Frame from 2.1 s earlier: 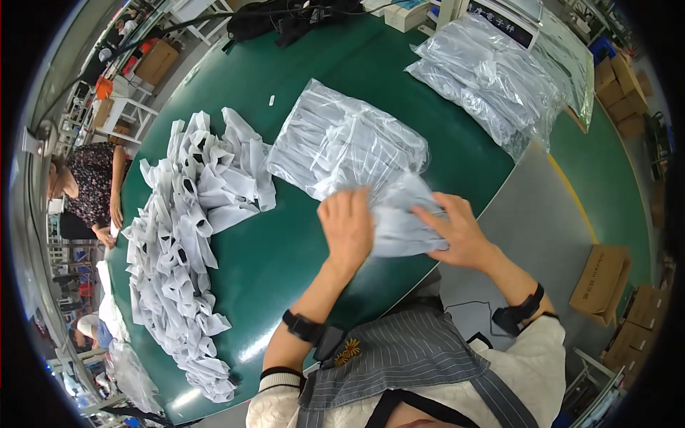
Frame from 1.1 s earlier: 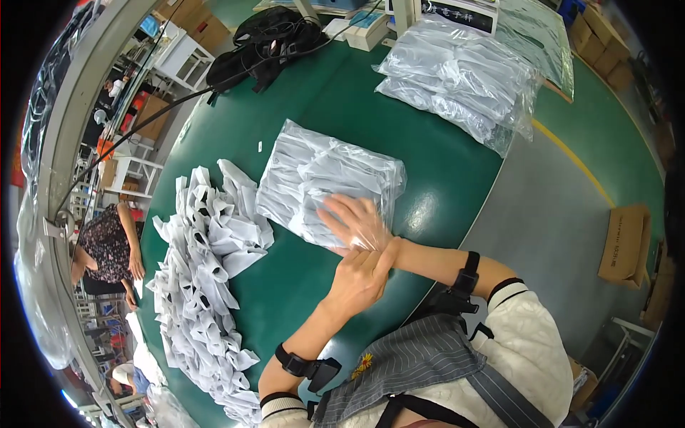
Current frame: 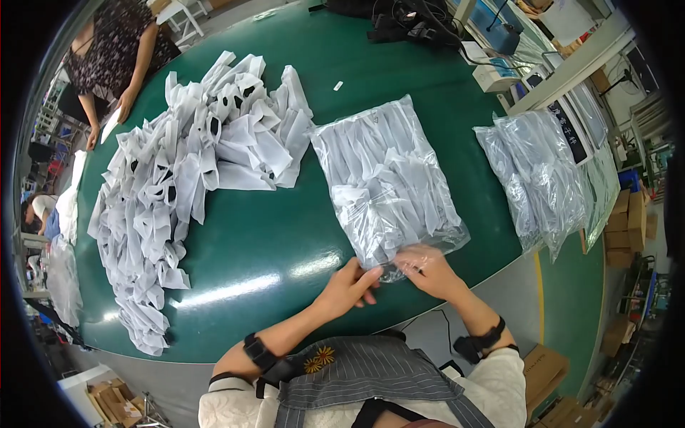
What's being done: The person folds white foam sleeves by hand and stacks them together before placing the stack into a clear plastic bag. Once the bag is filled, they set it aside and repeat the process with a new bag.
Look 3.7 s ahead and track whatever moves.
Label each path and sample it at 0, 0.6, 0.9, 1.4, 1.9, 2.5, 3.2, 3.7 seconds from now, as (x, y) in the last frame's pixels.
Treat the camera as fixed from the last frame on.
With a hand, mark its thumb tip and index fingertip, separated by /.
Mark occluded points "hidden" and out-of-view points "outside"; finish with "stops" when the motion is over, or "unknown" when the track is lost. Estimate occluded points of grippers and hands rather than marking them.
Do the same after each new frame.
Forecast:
filled clear plastic bag: (387, 184) (378, 185) (380, 177) (377, 177) (379, 183) (386, 179) (600, 173) (549, 180)
left hand: (379, 265)/(372, 272) (355, 274)/(356, 281) (370, 246)/(374, 263) (363, 264)/(367, 272) (377, 272)/(383, 276) (353, 255)/(361, 258) (543, 109)/(530, 105) (504, 129)/(509, 116)
right hand: (408, 259)/(401, 252) (393, 251)/(383, 247) (385, 258)/(374, 247) (390, 249)/(380, 242) (445, 240)/(445, 228) (409, 225)/(401, 239) (633, 214)/(620, 227) (562, 224)/(559, 214)

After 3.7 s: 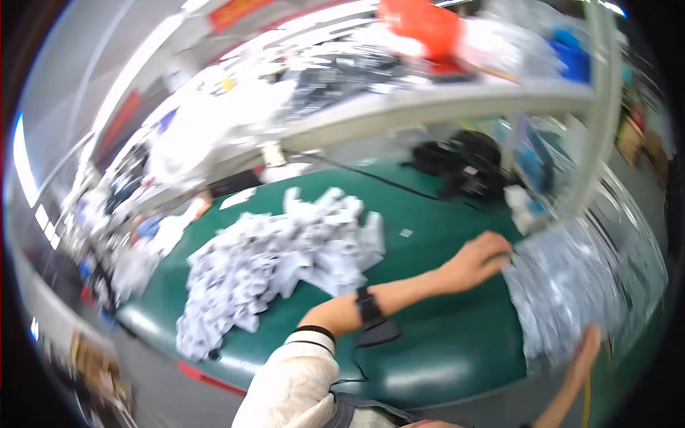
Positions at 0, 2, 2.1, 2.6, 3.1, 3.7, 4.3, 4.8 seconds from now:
clear plastic bag: hidden (345, 338) (338, 336) (385, 328) (376, 324) (363, 328) (345, 337) (373, 333)
left hand: (500, 258)/(505, 246) (340, 335)/(336, 331) (339, 330)/(334, 325) (376, 305)/(378, 299) (354, 315)/(362, 305) (358, 367)/(368, 365) (396, 352)/(393, 347) (409, 328)/(409, 330)
right hand: (592, 334)/(591, 326) (397, 359)/(401, 356) (396, 361)/(397, 357) (482, 335)/(460, 326) (462, 301)/(456, 305) (442, 309)/(420, 324) (406, 338)/(400, 345) (426, 350)/(433, 334)

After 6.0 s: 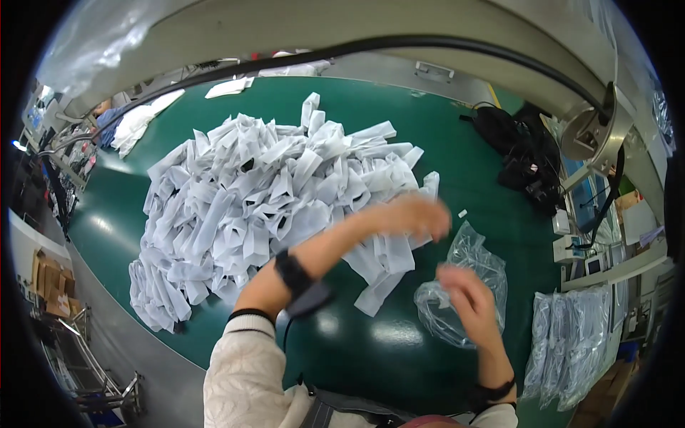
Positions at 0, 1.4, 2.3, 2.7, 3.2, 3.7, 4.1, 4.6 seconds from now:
stack of white foam sleeves: hidden hidden (340, 409) (343, 402) (350, 398) (305, 381) (353, 379) (359, 391)
left hand: (434, 221)/(439, 211) (174, 306)/(171, 289) (351, 400)/(366, 378) (354, 386)/(374, 367) (344, 405)/(360, 381) (289, 384)/(293, 374) (334, 383)/(346, 377) (343, 395)/(360, 387)
right hand: (445, 299)/(442, 273) (400, 367)/(402, 354) (353, 404)/(364, 399) (358, 403)/(375, 401) (351, 412)/(367, 412) (361, 362)/(359, 357) (375, 376)/(380, 369) (384, 359)/(388, 348)

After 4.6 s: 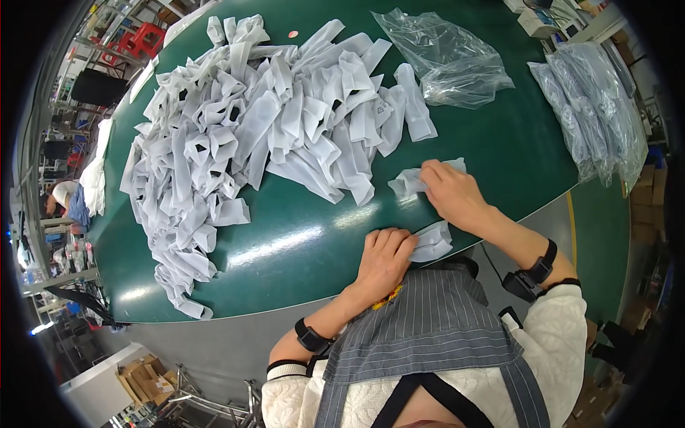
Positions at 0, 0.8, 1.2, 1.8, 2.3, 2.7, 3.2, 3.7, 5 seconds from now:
clear plastic bag: (447, 59) (447, 59) (447, 59) (447, 59) (447, 59) (447, 59) (447, 59) (452, 91) (502, 146)
stack of white foam sleeves: (420, 244) (428, 211) (421, 221) (426, 218) (441, 213) (432, 205) (420, 206) (518, 165) (494, 120)
white foam sleeve: (415, 103) (415, 103) (415, 103) (415, 103) (404, 69) (432, 179) hidden hidden hidden
left hand: (407, 258)/(416, 236) (413, 233)/(421, 208) (403, 245)/(413, 209) (403, 238)/(418, 204) (416, 237)/(427, 201) (407, 235)/(427, 191) (417, 226)/(415, 180) (483, 153)/(487, 128) (505, 254)/(529, 210)
right hand: (421, 193)/(417, 177) (428, 165)/(437, 172) (428, 144)/(441, 141) (437, 194)/(440, 178) (412, 100)/(418, 89) (460, 187)/(448, 177) (424, 236)/(416, 186) (510, 196)/(536, 157) (487, 142)/(518, 108)

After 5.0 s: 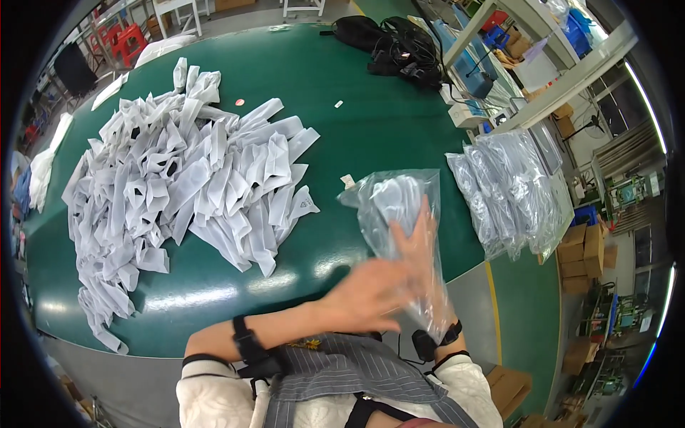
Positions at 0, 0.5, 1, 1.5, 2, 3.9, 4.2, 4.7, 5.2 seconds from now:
clear plastic bag: (401, 230) (402, 214) (390, 203) stops
stack of white foam sleeves: (398, 205) (396, 187) (383, 178) stops
stack of white foam sleeves: hidden hidden hidden (252, 278) (279, 285) (292, 299) (309, 299) (302, 291) (287, 284)
left hand: (397, 325)/(418, 288) (374, 260)/(383, 245) (228, 235)/(248, 210) (288, 260)/(283, 232) (266, 295)/(268, 280) (283, 316)/(287, 286) (299, 318)/(301, 286) (295, 317)/(300, 273) (267, 284)/(273, 237)
right hand: (391, 225)/(425, 194) (393, 191)/(422, 172) (413, 285)/(408, 279) (294, 266)/(296, 243) (288, 284)/(292, 274) (309, 283)/(302, 269) (313, 240)/(318, 227) (327, 286)/(323, 267) (299, 316)/(289, 269)

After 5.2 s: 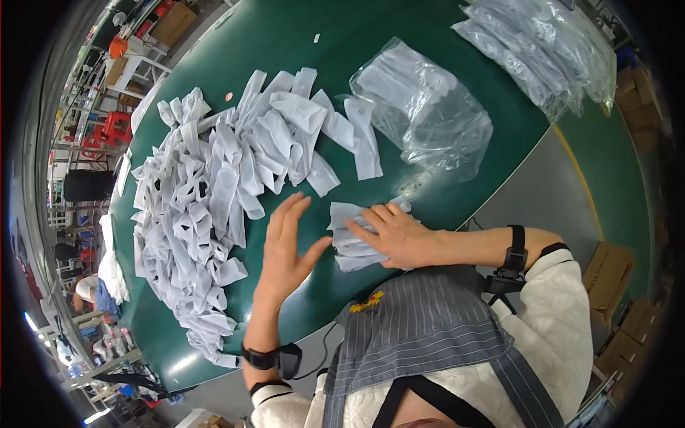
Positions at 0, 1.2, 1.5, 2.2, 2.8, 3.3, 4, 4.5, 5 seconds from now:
stack of white foam sleeves: (362, 235) (410, 107) (398, 106) stops
stack of white foam sleeves: hidden hidden hidden (375, 230) (345, 274) (347, 248) (340, 238) (340, 245) (359, 255)
white foam sleeve: hidden hidden hidden (292, 165) (292, 165) (292, 165) (292, 165) (292, 165) (309, 227)
left hand: (335, 247)/(317, 200) (337, 131)/(336, 113) (282, 148)/(274, 136) (383, 228)/(366, 196) (343, 281)/(335, 269) (353, 256)/(346, 248) (347, 252)/(332, 232) (351, 261)/(332, 236) (369, 274)/(342, 241)
right hand: (385, 262)/(354, 222) (448, 123)/(443, 99) (447, 207)/(448, 200) (374, 228)/(359, 220) (351, 233)/(337, 226) (362, 233)/(349, 230) (328, 203)/(317, 197) (346, 226)/(333, 222) (348, 208)/(332, 201)

